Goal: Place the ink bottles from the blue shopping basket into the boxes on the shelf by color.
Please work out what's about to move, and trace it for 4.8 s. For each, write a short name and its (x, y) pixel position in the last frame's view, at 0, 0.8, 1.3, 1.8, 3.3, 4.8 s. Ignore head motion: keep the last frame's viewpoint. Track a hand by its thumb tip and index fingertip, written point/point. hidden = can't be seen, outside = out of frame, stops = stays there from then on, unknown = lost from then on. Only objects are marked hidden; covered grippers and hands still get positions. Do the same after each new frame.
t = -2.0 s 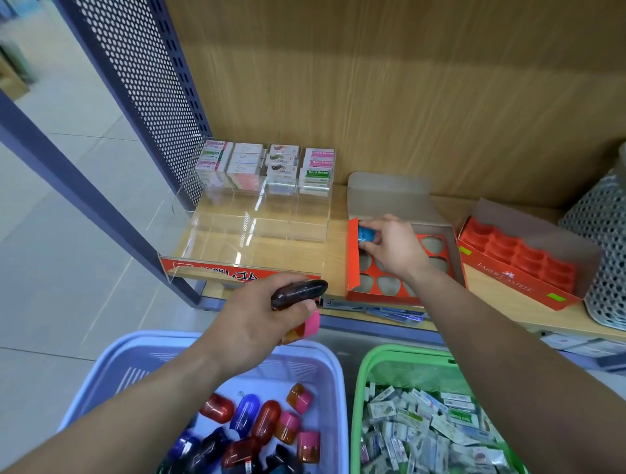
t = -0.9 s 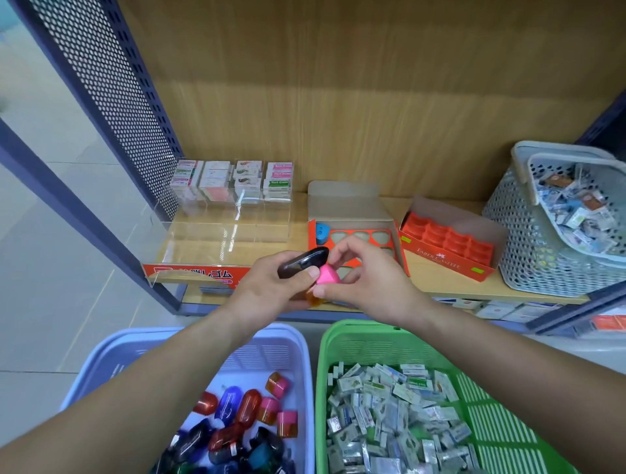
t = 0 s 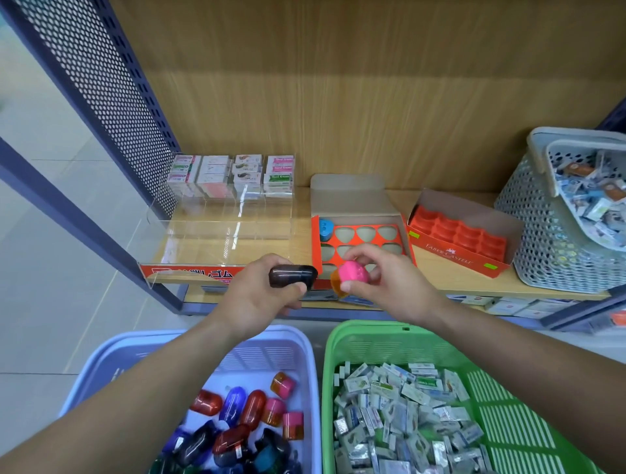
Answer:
pink capped amber bottle: (350, 276) (329, 246) stops
black oval bottle: (292, 276) (272, 277) (314, 266) (425, 254) (427, 228) (427, 228)
left hand: (302, 286)/(297, 274) (276, 286)/(266, 271) (319, 279)/(320, 264) (408, 278)/(402, 258) (346, 302)/(349, 280) (204, 417)/(198, 398)
right hand: (340, 286)/(343, 261) (326, 261)/(322, 238) (336, 275)/(324, 256) (440, 262)/(435, 253) (395, 261)/(393, 251) (219, 417)/(230, 407)

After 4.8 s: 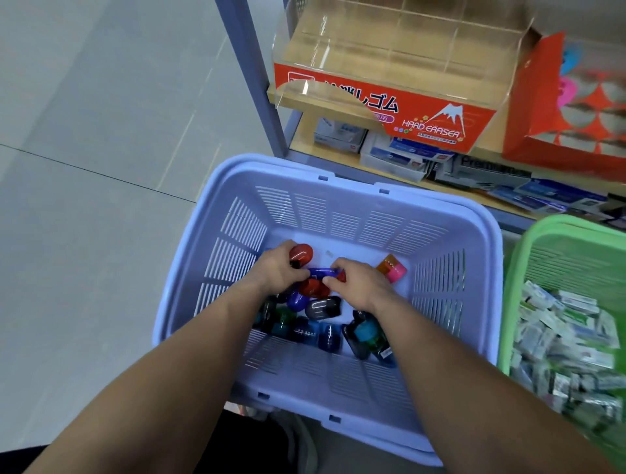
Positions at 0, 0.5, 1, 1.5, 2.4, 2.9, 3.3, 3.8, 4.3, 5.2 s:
red oval bottle: (341, 277) (355, 232) (551, 315) outside outside outside outside outside outside outside
blue oval bottle: (323, 273) (329, 236) hidden hidden outside outside outside outside outside outside
black oval bottle: hidden (300, 260) (341, 269) outside outside outside outside outside outside outside
red oval bottle: (300, 255) (298, 223) (333, 156) outside outside outside outside outside outside outside
left hand: (308, 273)/(300, 254) (317, 235)/(303, 237) (416, 213)/(386, 172) outside outside outside outside outside outside outside
right hand: (324, 278)/(332, 271) (336, 228)/(338, 245) (485, 247)/(483, 293) outside outside outside outside outside outside outside

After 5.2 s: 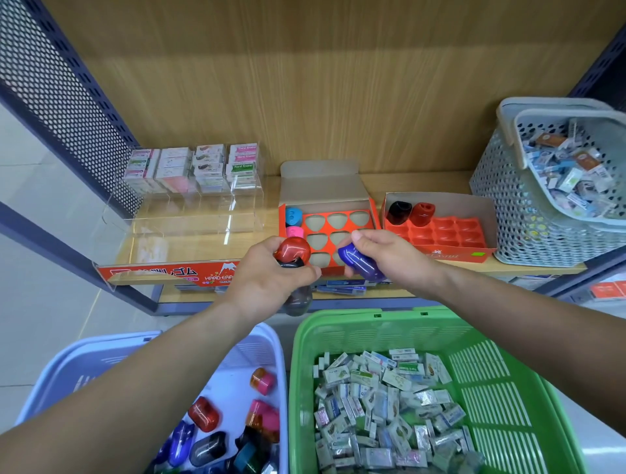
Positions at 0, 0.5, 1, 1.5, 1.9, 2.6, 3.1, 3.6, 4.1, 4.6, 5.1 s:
blue oval bottle: (362, 262) (396, 258) (463, 207) (452, 210) (460, 212) (460, 212) (460, 212) (460, 212) (460, 212) (460, 212) hidden
black oval bottle: (296, 295) (315, 297) (336, 298) (330, 290) (321, 277) (349, 257) (407, 219) hidden hidden hidden (400, 220)
red oval bottle: (292, 251) (313, 253) (335, 256) (323, 248) (304, 237) (308, 247) (325, 255) (327, 244) (338, 232) (385, 229) (424, 224)
left hand: (319, 270)/(309, 257) (340, 271)/(329, 260) (359, 275)/(350, 266) (352, 260)/(341, 253) (338, 236)/(320, 241) (331, 260)/(323, 250) (332, 270)/(324, 251) (335, 253)/(326, 231) (351, 248)/(343, 225) (346, 265)/(336, 246) (332, 341)/(336, 303)
right hand: (351, 236)/(343, 256) (385, 256)/(379, 244) (460, 214)/(459, 197) (433, 213)/(430, 202) (323, 286)/(321, 254) (349, 257)/(345, 240) (402, 228)/(406, 212) (360, 230)/(348, 222) (352, 223)/(352, 227) (392, 227)/(383, 213) (438, 228)/(428, 214)

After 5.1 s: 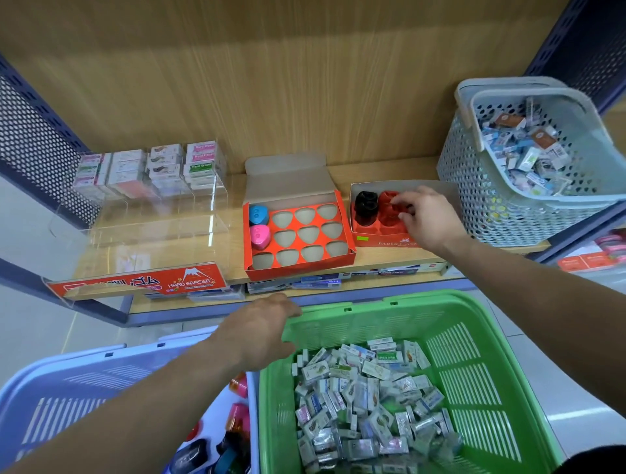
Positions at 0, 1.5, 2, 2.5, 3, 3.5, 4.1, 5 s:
pink capped amber bottle: (240, 385) (211, 403) (184, 419) (186, 435) (185, 448) (162, 406) (193, 405) (279, 300)
black oval bottle: (189, 456) (189, 456) (189, 456) (189, 456) (176, 462) (148, 412) (139, 423) (224, 314)
red oval bottle: (192, 430) (192, 430) (161, 419) (136, 428) (138, 428) (92, 429) outside (148, 370)
blue oval bottle: hidden (160, 442) (142, 439) (124, 425) (127, 420) (95, 439) outside (124, 342)
left hand: (300, 340)/(304, 301) (167, 462)/(171, 419) (164, 424)/(163, 409) (151, 433)/(142, 418) (154, 427)/(143, 417) (122, 414)/(113, 414) outside (206, 337)/(203, 327)
right hand: (404, 217)/(393, 202) (202, 420)/(208, 386) (172, 442)/(171, 414) (173, 459)/(170, 438) outside/(171, 453) (130, 438)/(134, 415) outside/(115, 455) (250, 337)/(261, 289)

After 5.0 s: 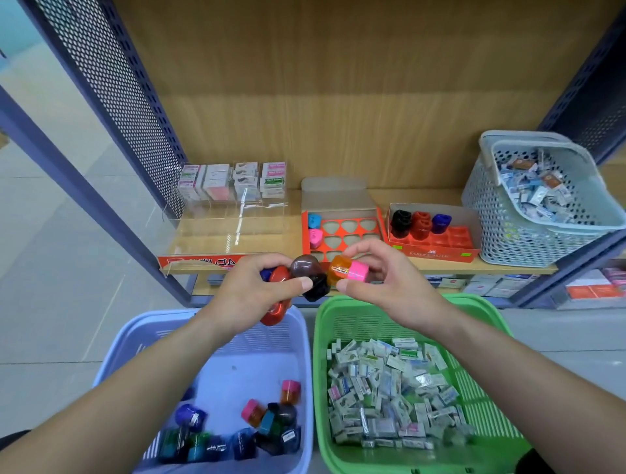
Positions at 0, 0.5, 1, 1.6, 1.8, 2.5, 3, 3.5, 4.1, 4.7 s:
pink capped amber bottle: (348, 271) (321, 275) (321, 277) (319, 251) (318, 250) (315, 250) hidden hidden hidden hidden
black oval bottle: (310, 277) (287, 286) (270, 288) (255, 267) (258, 266) (264, 268) (284, 253) (337, 250) (418, 227) (403, 234)
red oval bottle: (277, 295) (258, 303) (245, 304) (235, 288) (237, 287) (240, 288) (257, 276) (296, 281) (333, 277) (337, 268)
blue oval bottle: (267, 275) (250, 283) (237, 285) (226, 270) (228, 270) (231, 270) (244, 257) (285, 260) (323, 258) (322, 247)
left hand: (309, 282)/(305, 277) (290, 291)/(288, 285) (279, 291)/(274, 288) (262, 274)/(259, 271) (265, 273)/(260, 271) (270, 273)/(266, 269) (284, 256)/(281, 256) (325, 259)/(323, 260) (355, 266)/(353, 258) (357, 256)/(337, 244)
right hand: (338, 285)/(344, 257) (320, 279)/(314, 255) (326, 295)/(320, 264) (318, 265)/(318, 244) (316, 264)/(313, 243) (317, 254)/(311, 242) (297, 271)/(286, 260) (347, 264)/(343, 246) (424, 230)/(423, 219) (412, 237)/(405, 224)

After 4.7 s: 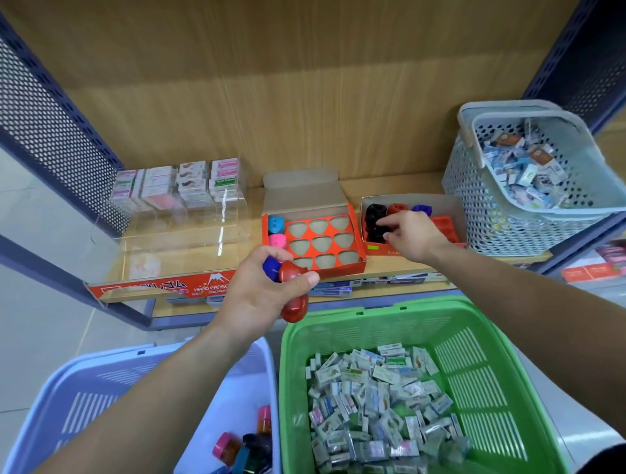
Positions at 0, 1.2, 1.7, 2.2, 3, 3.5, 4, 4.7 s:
red oval bottle: (293, 291) (389, 251) (406, 229) (406, 230) (405, 232) (405, 232) (405, 232) hidden
blue oval bottle: (272, 268) (288, 271) (308, 290) (303, 264) (440, 220) (424, 223) (426, 227) hidden
left hand: (316, 275)/(293, 260) (304, 275)/(303, 260) (316, 299)/(308, 272) (316, 272)/(307, 246) (360, 265)/(348, 243) (372, 260)/(371, 221) (298, 295)/(297, 266) outside/(154, 447)
right hand: (389, 235)/(379, 220) (391, 258)/(386, 234) (409, 234)/(405, 221) (350, 237)/(340, 232) (442, 222)/(439, 207) (433, 226)/(424, 213) (339, 271)/(340, 259) outside/(212, 425)

